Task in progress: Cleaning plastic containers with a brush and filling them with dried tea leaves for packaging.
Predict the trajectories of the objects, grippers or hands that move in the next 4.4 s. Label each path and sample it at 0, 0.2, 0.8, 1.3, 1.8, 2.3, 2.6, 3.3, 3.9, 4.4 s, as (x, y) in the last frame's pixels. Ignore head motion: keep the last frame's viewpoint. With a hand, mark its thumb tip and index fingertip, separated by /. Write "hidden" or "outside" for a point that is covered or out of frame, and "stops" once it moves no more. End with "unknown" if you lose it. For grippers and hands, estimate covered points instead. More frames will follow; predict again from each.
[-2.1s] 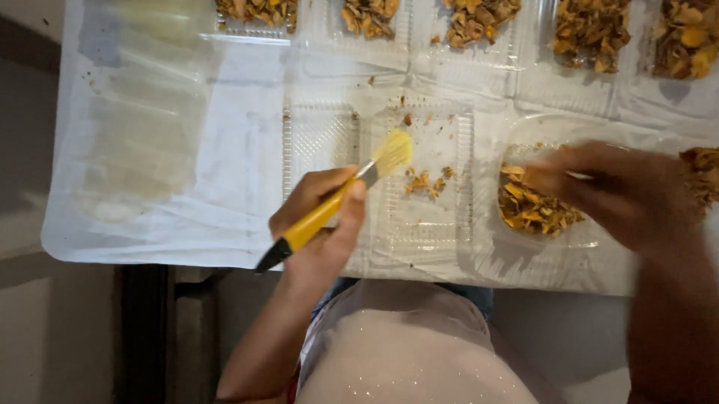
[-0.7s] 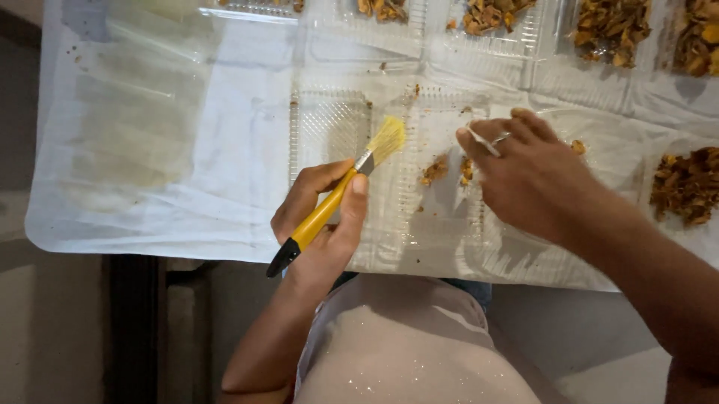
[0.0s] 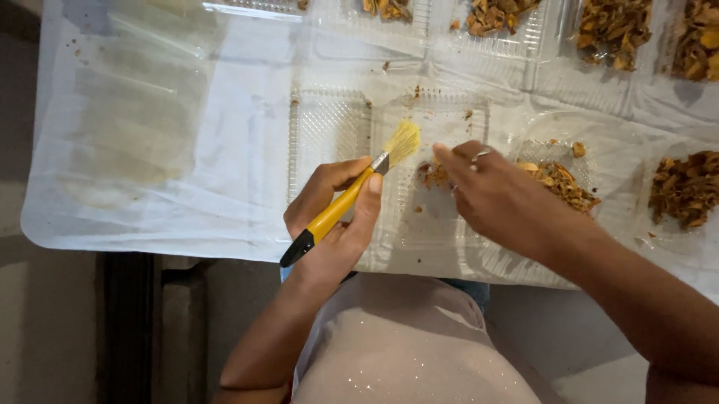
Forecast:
yellow paintbrush: (351, 194) (352, 193) (355, 198) (372, 203) (367, 196) (342, 194) (334, 193) (366, 220) (388, 217) (383, 215)
left hand: (375, 178)/(365, 165) (376, 176)/(366, 165) (378, 180)/(368, 169) (407, 190)/(399, 183) (398, 184)/(389, 166) (365, 180)/(357, 165) (359, 180)/(349, 164) (387, 210)/(384, 198) (408, 205)/(404, 188) (409, 202)/(405, 187)
right hand: (454, 185)/(443, 166) (441, 183)/(430, 168) (433, 186)/(429, 182) (482, 162)/(480, 146) (518, 161)/(507, 160) (572, 194)/(571, 176) (438, 158)/(437, 136) (453, 162)/(446, 168) (466, 172)/(456, 174) (540, 201)/(544, 201)

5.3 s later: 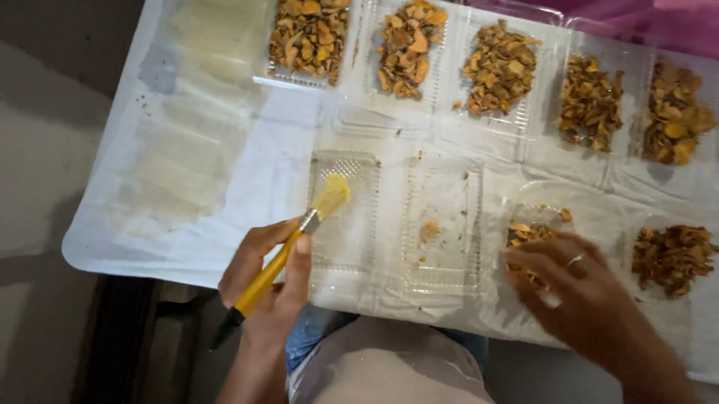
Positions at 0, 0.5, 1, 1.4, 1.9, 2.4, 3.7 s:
yellow paintbrush: (283, 258) (277, 251) (275, 256) (264, 229) (319, 214) (315, 244) (198, 221)
open clear plastic clamshell container: (393, 220) (393, 220) (393, 220) (393, 220) (393, 220) (393, 220) (239, 188)
left hand: (305, 239)/(294, 226) (303, 241)/(294, 229) (288, 240)/(279, 228) (278, 211)/(264, 209) (314, 234)/(315, 212) (287, 288)/(323, 242) (236, 293)/(214, 212)
right hand: (515, 284)/(505, 259) (422, 304)/(424, 306) (404, 296)/(410, 280) (566, 313)/(605, 300) (535, 310)/(555, 298) (535, 311)/(555, 298) (530, 314)/(543, 297)

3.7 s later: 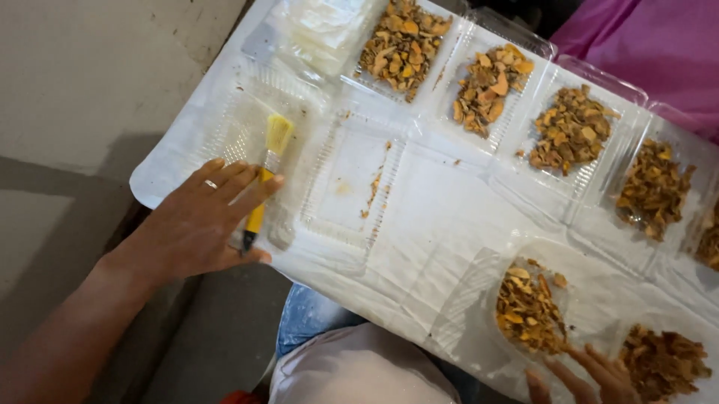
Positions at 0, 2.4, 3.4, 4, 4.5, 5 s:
yellow paintbrush: (263, 183) (405, 62) (431, 70) stops
small clear plastic pouch: hidden (491, 49) (603, 339) (595, 355) (639, 339) (603, 315)
bunch of dried orange tea leaves: (530, 306) (530, 306) (530, 306) (530, 306) (486, 289) (471, 297)
left hand: (271, 259)/(276, 180) (439, 78)/(427, 88) (610, 315)/(624, 327) (578, 373)/(653, 378) (480, 288)/(510, 284) (456, 274)/(477, 276)
right hand: (534, 369)/(553, 356) (560, 354)/(577, 315) (554, 315)/(562, 322) (525, 394)/(580, 300) (578, 369)/(658, 297) (543, 342)/(600, 272)

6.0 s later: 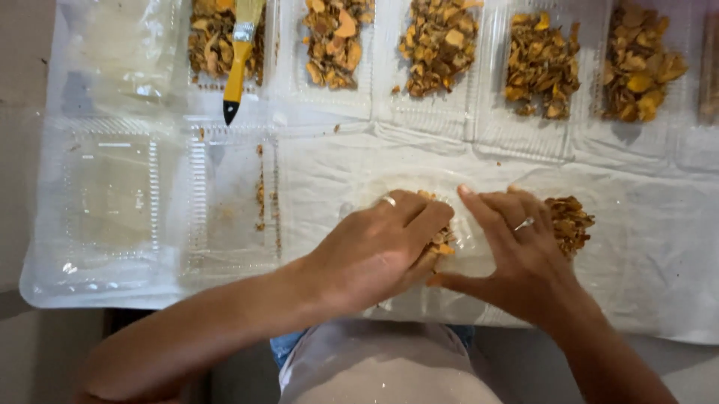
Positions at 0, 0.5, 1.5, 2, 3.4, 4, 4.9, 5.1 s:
small clear plastic pouch: (474, 238) (464, 232) (473, 240) (529, 229) (486, 237) (469, 233) (468, 248) (475, 248)
bunch of dried orange tea leaves: (440, 238) (422, 230) (424, 230) (430, 240) (428, 245) (435, 230) (438, 235) (441, 242)
left hand: (435, 246)/(442, 222) (423, 254)/(435, 204) (459, 243)/(444, 214) (432, 256)/(440, 204) (447, 256)/(453, 247) (438, 247)/(447, 220) (457, 244)/(448, 241) (459, 254)/(457, 230)
right hand: (430, 271)/(465, 191) (421, 263)/(456, 187) (426, 276)/(463, 200) (472, 269)/(527, 191) (439, 282)/(474, 192) (427, 265)/(459, 189) (418, 293)/(460, 206) (428, 283)/(473, 202)

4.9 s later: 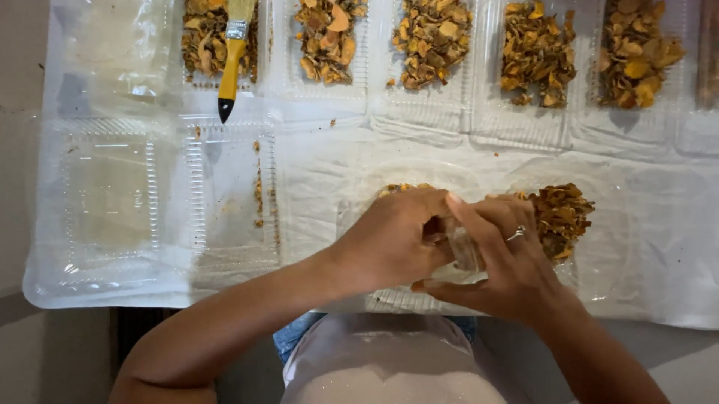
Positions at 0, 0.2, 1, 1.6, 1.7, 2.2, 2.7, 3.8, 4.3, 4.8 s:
small clear plastic pouch: (466, 245) (473, 244) (524, 225) (504, 232) (504, 233) (492, 237) (484, 240) (472, 245) (470, 244) (482, 240)
bunch of dried orange tea leaves: (436, 232) (439, 239) (419, 247) (436, 253) (439, 255) (430, 244) (472, 236) (464, 247) (469, 245) (482, 245)
left hand: (454, 241)/(445, 237) (455, 250)/(455, 227) (390, 251)/(416, 209) (406, 252)/(431, 247) (405, 255)/(432, 250) (430, 260)/(434, 240) (456, 246)/(475, 232) (453, 255)/(453, 246) (455, 240)/(461, 232) (462, 242)/(439, 237)
right hand: (417, 290)/(457, 203) (427, 281)/(469, 198) (475, 265)/(539, 172) (461, 271)/(508, 184) (461, 272)/(508, 184) (450, 282)/(499, 184) (438, 260)/(497, 182) (429, 276)/(484, 195) (430, 274)/(476, 195) (436, 267)/(483, 191)

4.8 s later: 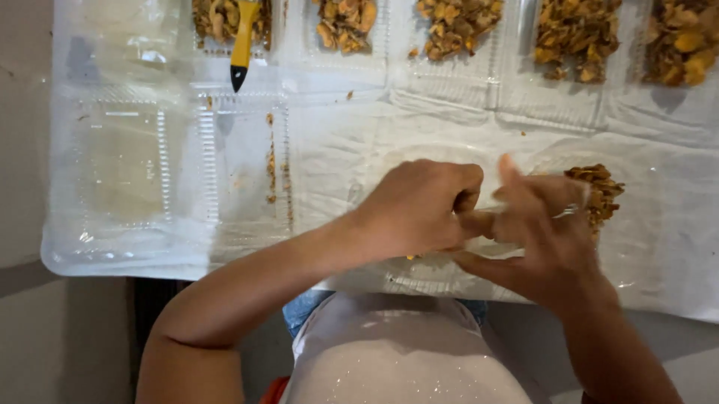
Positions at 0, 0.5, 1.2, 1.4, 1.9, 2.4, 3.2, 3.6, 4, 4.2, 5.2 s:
small clear plastic pouch: (506, 222) (517, 220) (506, 226) (507, 226) (585, 241) (549, 228) (535, 228) (521, 228) (490, 232) (492, 231) (499, 239)
bunch of dried orange tea leaves: (506, 227) (520, 222) (501, 230) (504, 228) (574, 242) (547, 227) (533, 228) (519, 229) (485, 236) (486, 234) (493, 239)
left hand: (485, 223)/(460, 217) (399, 241)/(419, 235) (467, 246)/(477, 229) (465, 237)/(472, 243) (449, 234)/(459, 224) (445, 257)/(454, 250) (418, 255)/(428, 255) (413, 255)/(439, 258) (459, 245)/(482, 235) (474, 242)/(486, 215) (477, 245)/(485, 216)
right hand: (453, 248)/(511, 169) (472, 246)/(539, 161) (457, 253)/(519, 167) (454, 248)/(516, 169) (506, 288)/(649, 173) (482, 266)/(593, 162) (478, 263)/(561, 167) (470, 264)/(541, 171) (445, 259)/(506, 176) (446, 244)/(510, 172) (444, 270)/(518, 179)

